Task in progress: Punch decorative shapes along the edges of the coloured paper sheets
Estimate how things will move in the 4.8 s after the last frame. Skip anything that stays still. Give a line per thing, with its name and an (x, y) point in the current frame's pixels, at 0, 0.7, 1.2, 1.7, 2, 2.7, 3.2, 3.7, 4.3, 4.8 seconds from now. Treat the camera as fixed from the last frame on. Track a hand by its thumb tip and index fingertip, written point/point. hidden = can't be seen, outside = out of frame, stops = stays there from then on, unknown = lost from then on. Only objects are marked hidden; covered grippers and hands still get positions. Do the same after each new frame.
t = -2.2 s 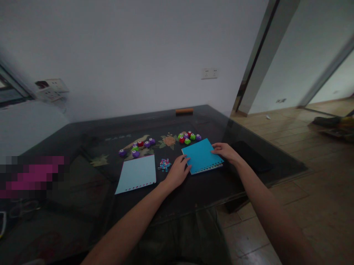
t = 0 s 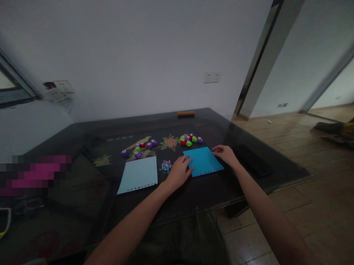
pale blue paper sheet: (139, 174) (139, 174) (138, 174) (139, 173) (139, 173) (139, 173) (139, 173) (139, 171) (145, 152) (141, 144)
left hand: (193, 168)/(194, 160) (130, 157)/(132, 155) (135, 165)/(135, 158) (138, 170)/(136, 159) (138, 170)/(136, 160) (137, 170)/(137, 160) (138, 170)/(134, 160) (134, 163)/(131, 154) (134, 158)/(135, 162) (135, 155)/(136, 157)
right hand: (213, 153)/(212, 150) (169, 149)/(167, 148) (148, 160)/(150, 156) (147, 168)/(150, 156) (147, 168)/(149, 155) (151, 160)/(146, 155) (150, 160)/(148, 153) (150, 161)/(149, 160) (158, 145)/(157, 143) (152, 151)/(153, 150)

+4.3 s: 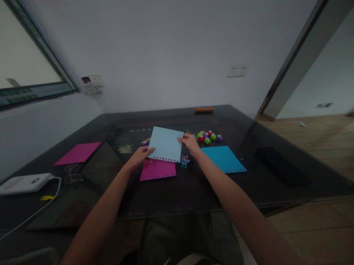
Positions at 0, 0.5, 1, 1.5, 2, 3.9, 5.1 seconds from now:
pale blue paper sheet: (166, 144) (163, 136) (164, 135) (166, 136) (167, 135) (195, 129) (196, 129)
purple craft punch: hidden hidden hidden hidden hidden (155, 145) (175, 146)
left hand: (155, 149)/(155, 153) (156, 147)/(157, 149) (156, 146)/(157, 148) (157, 147)/(158, 148) (153, 145)/(155, 149) (161, 147)/(158, 146) (176, 144)/(175, 141)
right hand: (177, 139)/(176, 137) (172, 144)/(173, 144) (172, 146)/(172, 144) (172, 147)/(172, 140) (173, 146)/(173, 141) (195, 142)/(196, 140) (196, 142)/(199, 138)

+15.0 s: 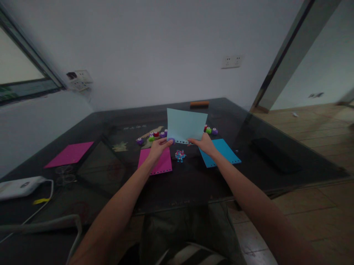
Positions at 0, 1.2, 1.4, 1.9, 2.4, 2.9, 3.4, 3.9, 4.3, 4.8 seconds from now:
pale blue paper sheet: (186, 127) (187, 126) (187, 126) (187, 126) (182, 125) (172, 126) (177, 128) (163, 134) (165, 128) (166, 127)
purple craft punch: (171, 141) (172, 141) (171, 141) (173, 142) (174, 143) (174, 141) (178, 140) (180, 139) stops
left hand: (173, 141)/(174, 139) (173, 141)/(175, 139) (174, 142)/(174, 140) (174, 142)/(168, 132) (175, 143)/(174, 136) (175, 143)/(175, 135) stops
right hand: (189, 140)/(189, 135) (189, 140)/(189, 136) (189, 140)/(189, 136) (189, 140)/(189, 137) (191, 137)/(190, 135) (178, 142)/(178, 142) (180, 140)/(181, 141) (179, 142)/(180, 136) stops

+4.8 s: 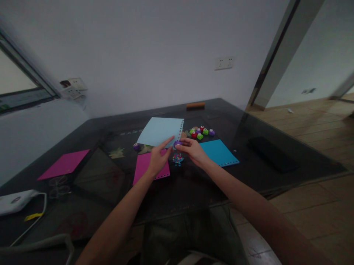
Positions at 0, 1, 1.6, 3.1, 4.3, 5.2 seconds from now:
pale blue paper sheet: (161, 132) (162, 134) (162, 134) (164, 136) (166, 140) (167, 140)

